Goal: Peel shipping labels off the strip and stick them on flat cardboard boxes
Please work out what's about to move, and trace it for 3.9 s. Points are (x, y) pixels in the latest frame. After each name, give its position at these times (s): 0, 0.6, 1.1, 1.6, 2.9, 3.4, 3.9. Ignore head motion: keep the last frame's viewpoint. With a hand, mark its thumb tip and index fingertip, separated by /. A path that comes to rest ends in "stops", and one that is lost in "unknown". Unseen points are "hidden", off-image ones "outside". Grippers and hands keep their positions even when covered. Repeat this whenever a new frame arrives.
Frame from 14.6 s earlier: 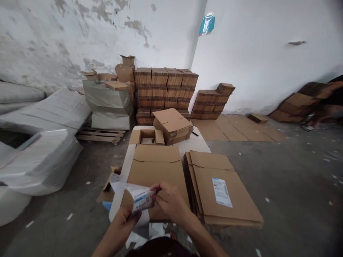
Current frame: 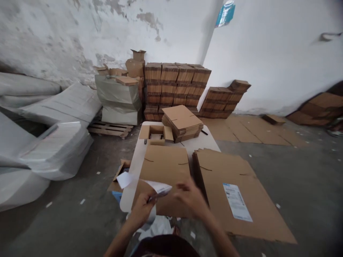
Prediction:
strip of shipping labels: (150, 190) (115, 197) (131, 194) (148, 185) (131, 197) (136, 196) (147, 188)
flat cardboard box: (165, 177) (165, 177) (177, 179) (251, 196) (251, 196) (251, 196) hidden
flat cardboard box: hidden hidden hidden (164, 177) (164, 177) (182, 175) (242, 193)
white shipping label: (160, 191) (167, 179) (179, 186) (255, 204) (255, 204) (255, 204) hidden
white shipping label: hidden hidden hidden (164, 192) (163, 187) (184, 183) (242, 198)
left hand: (157, 198)/(158, 190) (118, 193)/(121, 188) (134, 188)/(137, 185) (162, 201)/(161, 193) (130, 193)/(132, 191) (136, 190)/(141, 187) (154, 196)/(153, 187)

